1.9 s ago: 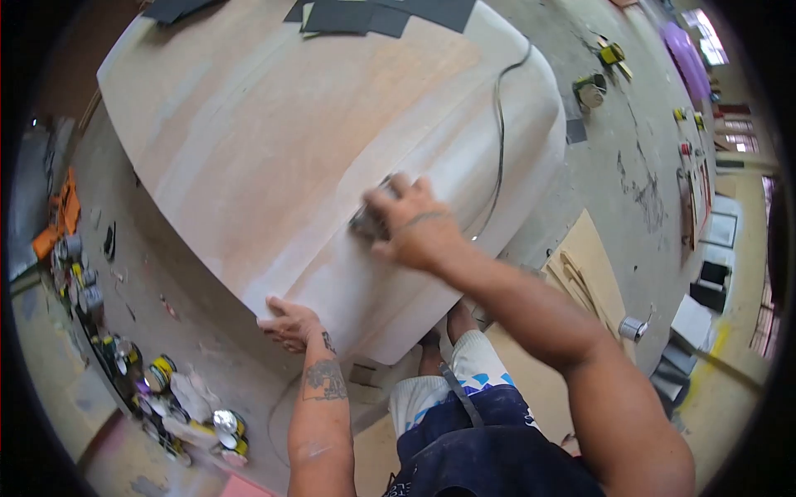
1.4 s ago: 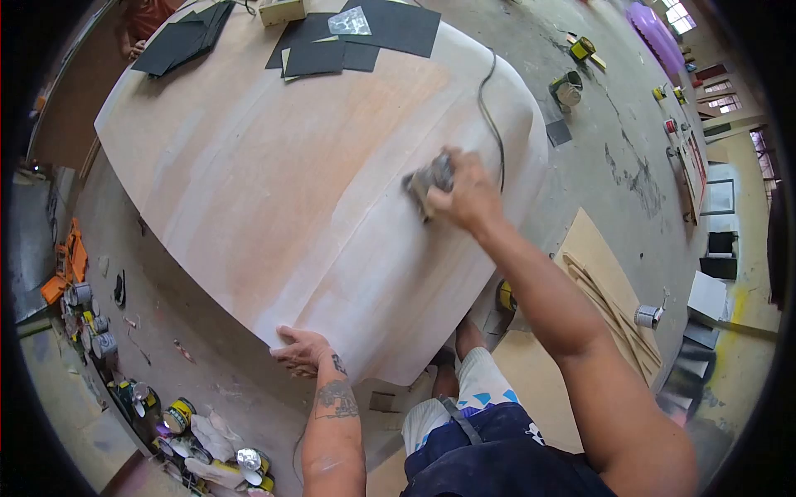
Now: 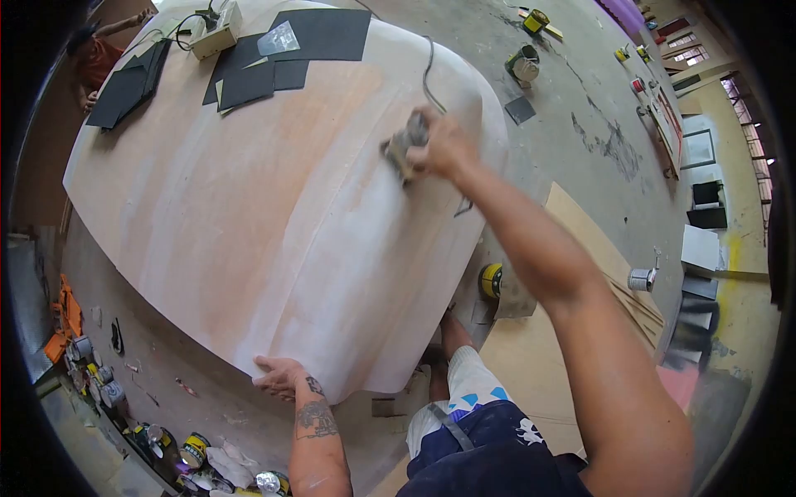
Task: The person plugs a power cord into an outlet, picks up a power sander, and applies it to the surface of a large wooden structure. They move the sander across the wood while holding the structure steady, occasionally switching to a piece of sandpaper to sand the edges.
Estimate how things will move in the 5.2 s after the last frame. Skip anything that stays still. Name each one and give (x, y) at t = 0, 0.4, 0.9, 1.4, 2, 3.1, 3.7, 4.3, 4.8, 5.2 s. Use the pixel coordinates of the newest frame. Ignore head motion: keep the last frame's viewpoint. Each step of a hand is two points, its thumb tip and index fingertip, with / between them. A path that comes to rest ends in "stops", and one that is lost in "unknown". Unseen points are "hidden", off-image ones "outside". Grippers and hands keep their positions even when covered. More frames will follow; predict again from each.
gray and orange palm sander: (407, 145) (412, 190) (436, 130) (438, 74) (409, 85) (408, 64) (398, 51) (409, 69) (421, 97) (402, 58)
left hand: (255, 359)/(257, 381) (254, 356)/(256, 379) (254, 361)/(253, 384) (309, 238)/(269, 231) (315, 159)/(276, 148) unknown
right hand: (411, 152)/(418, 112) (417, 214)/(421, 166) (441, 141)/(446, 103) (445, 81)/(443, 53) (420, 104)/(408, 73) (415, 65)/(416, 41) (399, 46)/(402, 29) (414, 64)/(413, 46) (432, 99)/(422, 76) (403, 53)/(399, 34)

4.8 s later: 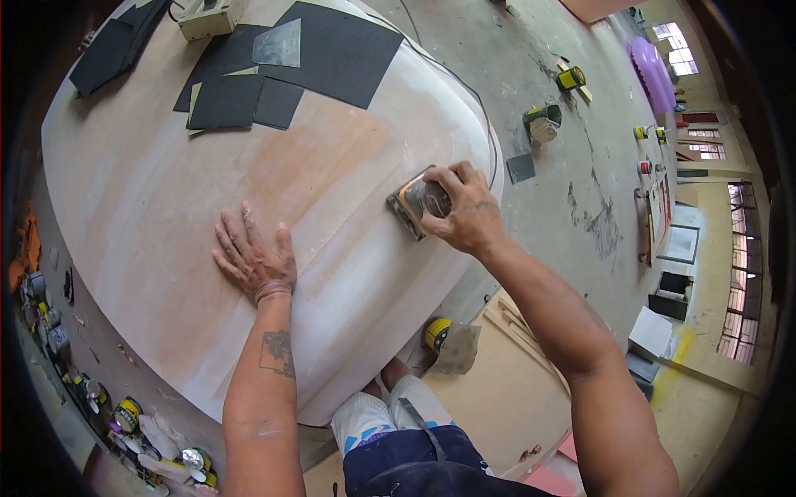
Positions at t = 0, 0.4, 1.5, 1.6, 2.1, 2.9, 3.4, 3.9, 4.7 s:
gray and orange palm sander: (420, 203) (417, 133) (428, 156) (408, 186) (403, 254) (429, 179) (427, 186) (431, 156) (433, 124)
right hand: (431, 210)/(431, 173) (420, 129)/(425, 97) (424, 176)/(436, 121) (400, 216)/(410, 148) (389, 311)/(397, 248) (430, 228)/(417, 169) (427, 233)/(414, 176) (423, 197)/(420, 143) (418, 152)/(422, 110)

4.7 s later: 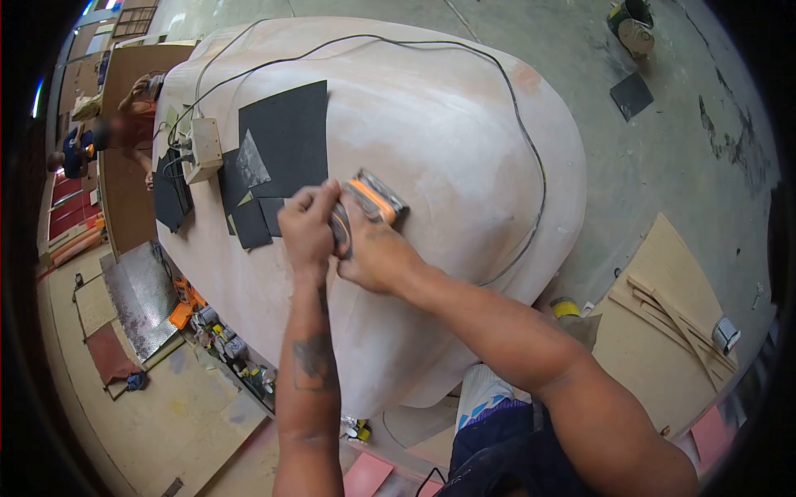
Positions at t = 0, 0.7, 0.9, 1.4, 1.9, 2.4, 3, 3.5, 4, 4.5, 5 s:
gray and orange palm sander: (366, 210) (400, 187) (428, 232) (392, 179) (426, 241) (410, 239) (429, 254) (427, 245) (427, 243) (424, 219) (423, 204)
left hand: (332, 188)/(341, 203) (367, 157)/(368, 180) (407, 207)/(406, 225) (364, 142)/(366, 158) (408, 213)/(403, 225) (389, 217)/(385, 232) (409, 239)/(406, 251) (405, 223)/(404, 241) (398, 228)/(397, 240) (398, 199)/(395, 212) (397, 177)/(391, 188)
right hand: (347, 266)/(353, 194) (373, 246)/(389, 165) (404, 296)/(422, 219) (368, 234)/(384, 154) (409, 296)/(425, 209) (395, 286)/(406, 210) (409, 314)/(426, 238) (404, 296)/(419, 225) (408, 306)/(415, 232) (405, 283)/(414, 205) (396, 259)/(417, 179)

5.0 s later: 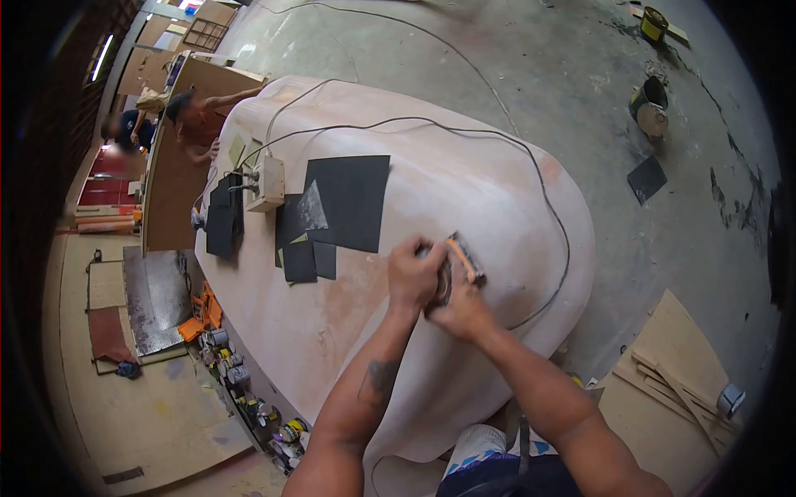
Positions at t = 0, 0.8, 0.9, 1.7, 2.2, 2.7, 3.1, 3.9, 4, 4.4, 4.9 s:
gray and orange palm sander: (455, 267) (454, 285) (447, 311) (469, 289) (440, 337) (424, 376) (451, 290) (443, 289) (444, 269) (405, 352) (426, 361)
left hand: (439, 244)/(433, 251) (434, 267)/(426, 277) (431, 293)/(426, 305) (458, 270)/(449, 281) (427, 325)/(420, 330) (409, 368)/(404, 376) (437, 260)/(431, 270) (422, 262)/(416, 268) (425, 238)/(419, 246) (383, 339)/(379, 347) (410, 350)/(406, 356)
right hand: (428, 306)/(453, 248) (426, 331)/(445, 273) (424, 359)/(440, 301) (440, 335)/(464, 276) (418, 379)/(437, 326) (405, 413)/(421, 366) (419, 326)/(448, 268) (412, 326)/(439, 265) (413, 303)/(437, 246) (384, 387)/(398, 336) (407, 401)/(421, 348)

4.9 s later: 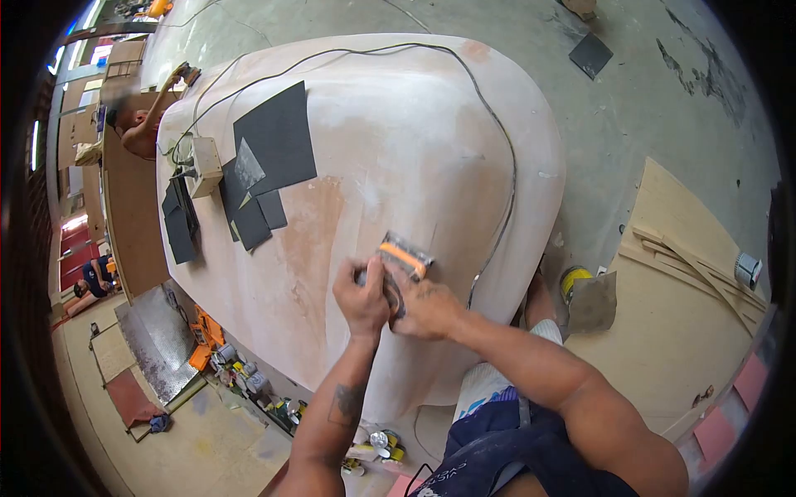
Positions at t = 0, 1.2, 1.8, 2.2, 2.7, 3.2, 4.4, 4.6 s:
gray and orange palm sander: (399, 270) (384, 368) (408, 245) (442, 165) (436, 250) (411, 168) (364, 186) (354, 170)
left hand: (375, 260)/(374, 271) (366, 374)/(367, 376) (380, 242)/(382, 247) (419, 147)/(418, 155) (422, 249)/(421, 252) (351, 213)/(345, 204) (313, 253)/(285, 259) unknown
right hand: (394, 326)/(390, 257) (399, 405)/(378, 369) (405, 305)/(395, 243) (431, 224)/(433, 153) (441, 305)/(434, 245) (423, 198)/(404, 134) (395, 192)/(354, 184) (387, 177)/(345, 172)

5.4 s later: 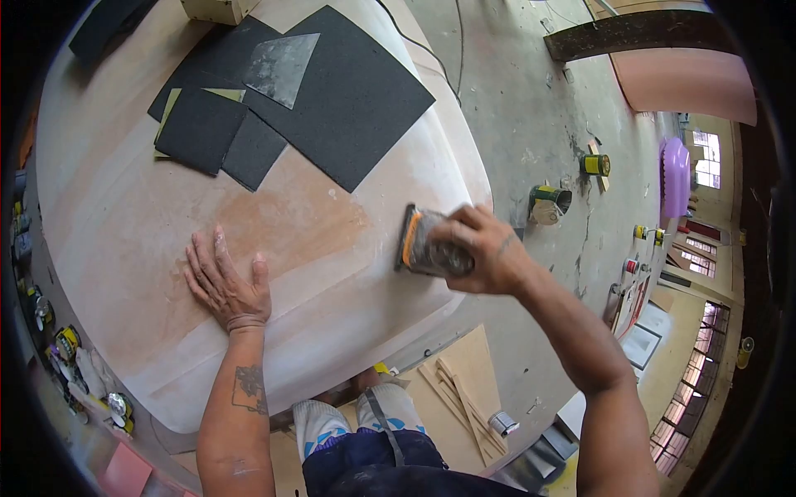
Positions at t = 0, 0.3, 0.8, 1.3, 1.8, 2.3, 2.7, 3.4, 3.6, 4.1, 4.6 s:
gray and orange palm sander: (432, 244) (442, 224) (435, 203) (432, 206) (449, 249) (437, 255) (411, 183) (391, 248) (380, 223) (395, 278) (366, 289)
right hand: (455, 276)/(431, 237) (453, 250)/(449, 202) (446, 220)/(455, 173) (442, 219)/(453, 168) (458, 270)/(471, 223) (448, 280)/(459, 231) (419, 199)/(433, 148) (404, 274)/(410, 222) (391, 241)/(394, 188) (411, 308)/(408, 263) (380, 322)/(370, 277)

